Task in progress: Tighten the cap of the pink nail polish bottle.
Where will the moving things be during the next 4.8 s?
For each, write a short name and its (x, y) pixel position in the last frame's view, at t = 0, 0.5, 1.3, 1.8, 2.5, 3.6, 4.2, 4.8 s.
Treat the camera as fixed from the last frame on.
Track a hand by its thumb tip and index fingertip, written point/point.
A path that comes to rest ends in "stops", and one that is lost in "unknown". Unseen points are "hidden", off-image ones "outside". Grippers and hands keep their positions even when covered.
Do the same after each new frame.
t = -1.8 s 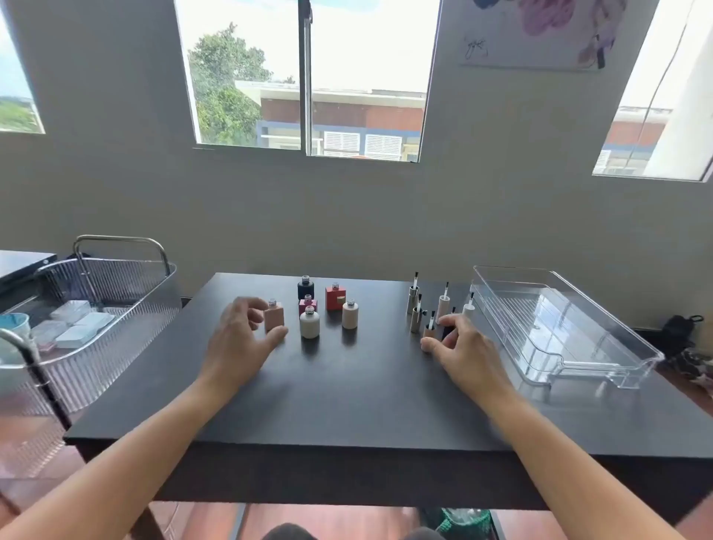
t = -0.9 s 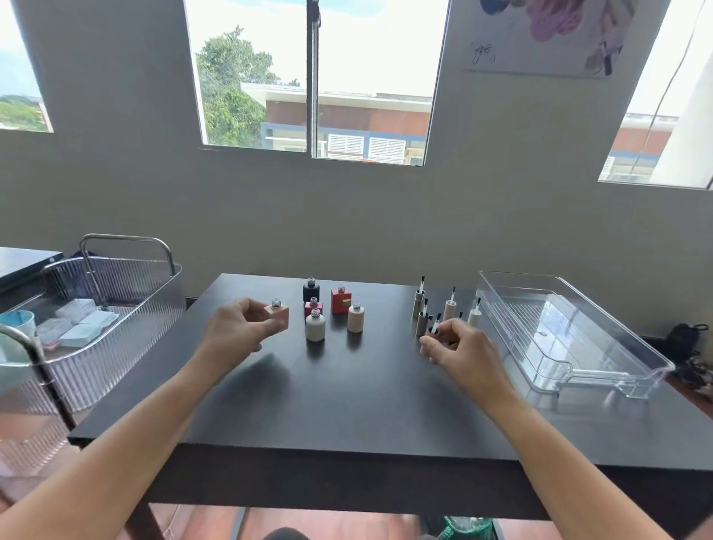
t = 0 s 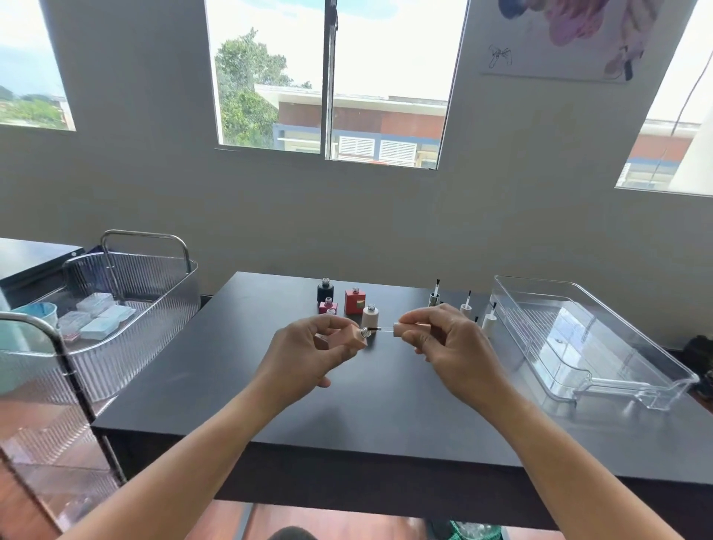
peach-pink square nail polish bottle: (349, 338) (355, 337) (370, 345) (374, 346) (375, 343) (382, 354) (391, 357) (387, 363)
peach-pink brush cap: (409, 331) (403, 328) (403, 339) (407, 342) (409, 341) (406, 356) (412, 360) (391, 335)
left hand: (364, 343)/(358, 327) (369, 343)/(368, 326) (380, 353)/(374, 333) (386, 354)/(382, 334) (384, 352)/(382, 330) (383, 354)/(384, 334) (393, 367)/(391, 345) (389, 365)/(382, 349)
right hand: (402, 332)/(397, 322) (402, 326)/(392, 316) (411, 315)/(412, 342) (417, 322)/(422, 359) (414, 341)/(416, 333) (407, 354)/(407, 362) (414, 356)/(414, 368) (466, 342)/(479, 332)

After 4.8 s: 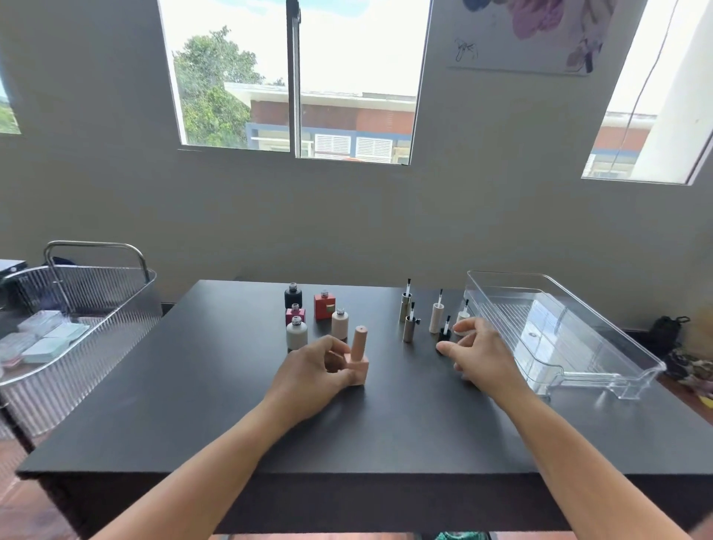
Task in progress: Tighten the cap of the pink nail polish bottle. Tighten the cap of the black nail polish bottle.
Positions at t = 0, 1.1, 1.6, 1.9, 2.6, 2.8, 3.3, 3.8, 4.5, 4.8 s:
black nail polish bottle: (293, 297) (293, 297) (290, 294) (282, 254) (316, 305) (319, 305) (329, 307) (339, 306) (343, 318) (338, 316)
black brush cap: (443, 337) (408, 331) (403, 330) (406, 313) (385, 299) (384, 299) (368, 299) (375, 299) (377, 313) (373, 311)
left hand: (359, 373)/(352, 356) (283, 292)/(280, 278) (297, 306)/(294, 294) (292, 266)/(291, 249) (336, 320)/(335, 290) (338, 321)/(338, 290) (343, 321)/(347, 289) (351, 321)/(356, 294) (352, 330)/(363, 310) (352, 327)/(359, 305)
right hand: (439, 343)/(452, 332) (401, 339)/(405, 341) (396, 337)/(399, 336) (400, 316)/(395, 302) (382, 306)/(374, 294) (381, 304)/(372, 292) (377, 304)/(374, 281) (392, 280)/(396, 315) (386, 286)/(399, 325) (381, 288)/(383, 313)

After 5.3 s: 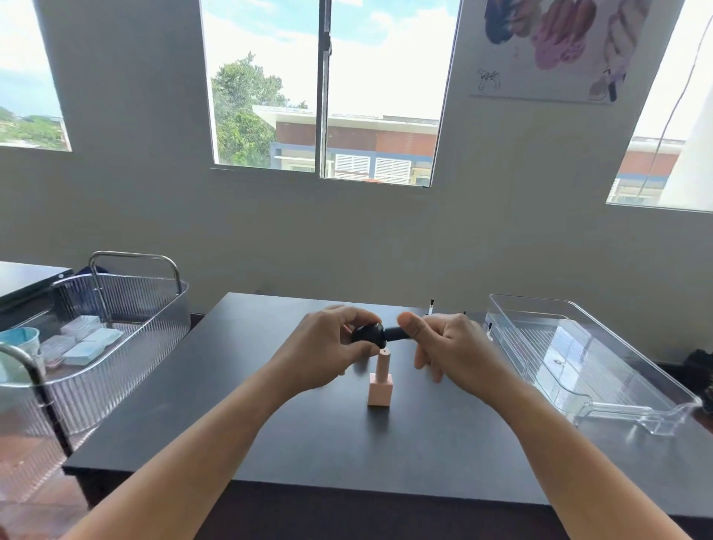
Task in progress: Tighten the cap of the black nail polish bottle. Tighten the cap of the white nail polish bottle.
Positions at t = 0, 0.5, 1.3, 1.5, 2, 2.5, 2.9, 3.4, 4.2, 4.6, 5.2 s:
black nail polish bottle: (368, 335) (370, 337) (373, 338) (376, 338) (374, 345) (375, 348) (352, 340) (347, 387) (344, 394) stops
black brush cap: (396, 334) (398, 337) (404, 335) (407, 336) (400, 345) (399, 349) (366, 319) (348, 361) stops
white nail polish bottle: (322, 349) (322, 349) (322, 349) (322, 349) (322, 349) (322, 349) (322, 349) (322, 349) (322, 349) (321, 350) (311, 328)
white brush cap: (486, 343) (486, 343) (486, 343) (486, 343) (486, 343) (486, 343) (486, 343) (486, 343) (479, 339) (461, 340) (420, 324)
left hand: (378, 345)/(383, 324) (378, 348)/(385, 328) (378, 348)/(384, 329) (380, 347)/(386, 329) (375, 350)/(385, 328) (372, 357)/(377, 332) (365, 349)/(357, 325) (353, 393)/(343, 375) (328, 358)/(313, 336) (330, 364)/(315, 343) (324, 340)/(310, 320)
right hand: (401, 315)/(405, 343) (404, 311)/(412, 352) (399, 342)/(400, 327) (404, 338)/(402, 334) (402, 344)/(394, 341) (396, 345)/(384, 348) (443, 313)/(444, 324) (483, 351)/(495, 348) (470, 334)/(475, 339) (455, 336)/(455, 333) (419, 319)/(423, 317)

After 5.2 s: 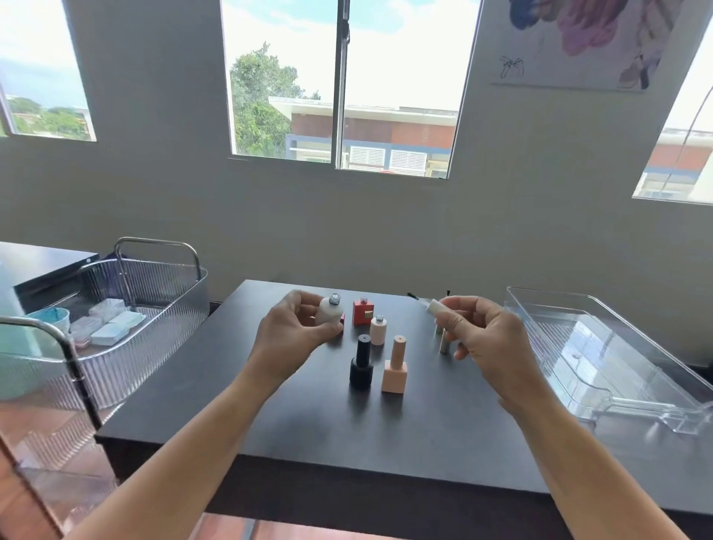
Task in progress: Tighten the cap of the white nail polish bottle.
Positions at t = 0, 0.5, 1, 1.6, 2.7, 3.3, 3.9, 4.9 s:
white nail polish bottle: (329, 313) (348, 321) (359, 325) (373, 334) (381, 334) (383, 338) (390, 342) (399, 358)
white brush cap: (439, 311) (414, 309) (409, 317) (404, 327) (418, 331) (419, 337) (427, 342) (426, 359)
left hand: (341, 326)/(328, 306) (362, 340)/(354, 311) (367, 342)/(365, 310) (382, 352)/(382, 321) (391, 355)/(392, 319) (394, 359)/(394, 324) (399, 362)/(400, 326) (399, 377)/(398, 344)
right hand: (436, 307)/(440, 306) (423, 305)/(416, 298) (418, 311)/(409, 297) (417, 316)/(412, 325) (419, 342)/(425, 320) (413, 358)/(421, 318) (425, 358)/(422, 316) (426, 356)/(414, 359)

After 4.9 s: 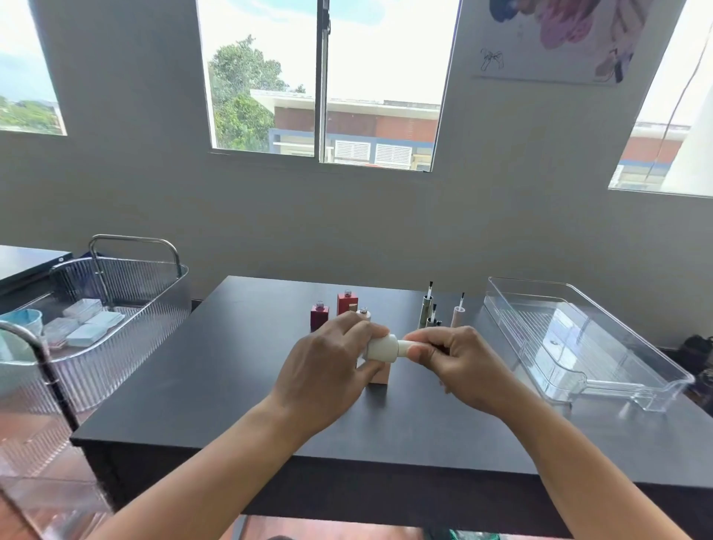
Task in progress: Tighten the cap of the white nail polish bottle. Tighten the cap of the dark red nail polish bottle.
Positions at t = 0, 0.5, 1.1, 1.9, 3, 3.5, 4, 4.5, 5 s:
white nail polish bottle: (382, 349) (333, 304) (307, 355) (312, 358) (315, 364) stops
white brush cap: (408, 349) (346, 277) (310, 334) (318, 337) stops
dark red nail polish bottle: (319, 318) (319, 318) (319, 318) (319, 318) (320, 315) (288, 281) (329, 335) (335, 340) (355, 362)
gold brush cap: hidden (428, 331) (428, 331) (428, 330) (418, 331) (424, 308) (393, 323) (390, 328) (388, 352)
left hand: (382, 367)/(381, 334) (345, 317)/(332, 286) (320, 365)/(311, 346) (330, 366)/(317, 349) (322, 321)/(317, 310) (295, 289)/(286, 274) (337, 352)/(335, 325) (342, 355)/(344, 330) (363, 376)/(362, 354)
right hand: (408, 345)/(397, 349) (439, 304)/(440, 312) (423, 335)/(435, 315) (425, 334)/(430, 334) (416, 340)/(416, 336) (435, 310)/(431, 304) (403, 323)/(398, 313) (399, 331)/(397, 318) (393, 359)/(390, 340)

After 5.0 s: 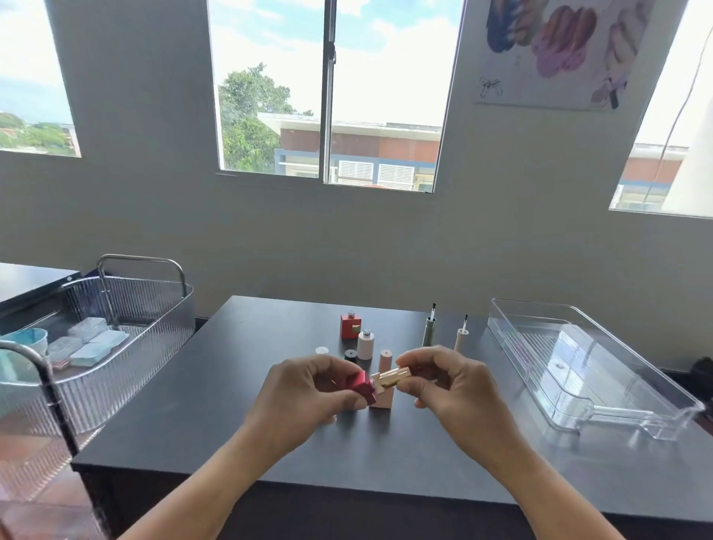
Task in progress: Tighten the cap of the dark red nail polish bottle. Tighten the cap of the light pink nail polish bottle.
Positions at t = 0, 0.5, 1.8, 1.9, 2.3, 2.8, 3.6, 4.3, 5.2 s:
dark red nail polish bottle: (360, 386) (360, 399) (359, 403) (359, 404) (361, 404) (362, 399) (362, 415) (361, 420) (355, 423)
gold brush cap: (393, 377) (393, 397) (391, 401) (391, 402) (388, 406) (387, 401) (363, 388) (361, 390) (356, 393)
left hand: (367, 401)/(366, 378) (370, 415)/(370, 389) (368, 419)/(367, 391) (367, 418)/(366, 392) (374, 412)/(375, 384) (373, 408)/(373, 380) (365, 425)/(359, 403) (362, 430)/(357, 398) (360, 346)/(365, 328)
right hand: (397, 384)/(395, 364) (406, 373)/(403, 414) (389, 400)/(395, 403) (385, 412)/(385, 393) (390, 404)/(388, 405) (390, 400)/(384, 400) (458, 349)/(480, 334) (458, 342)/(459, 340) (438, 340)/(440, 338)

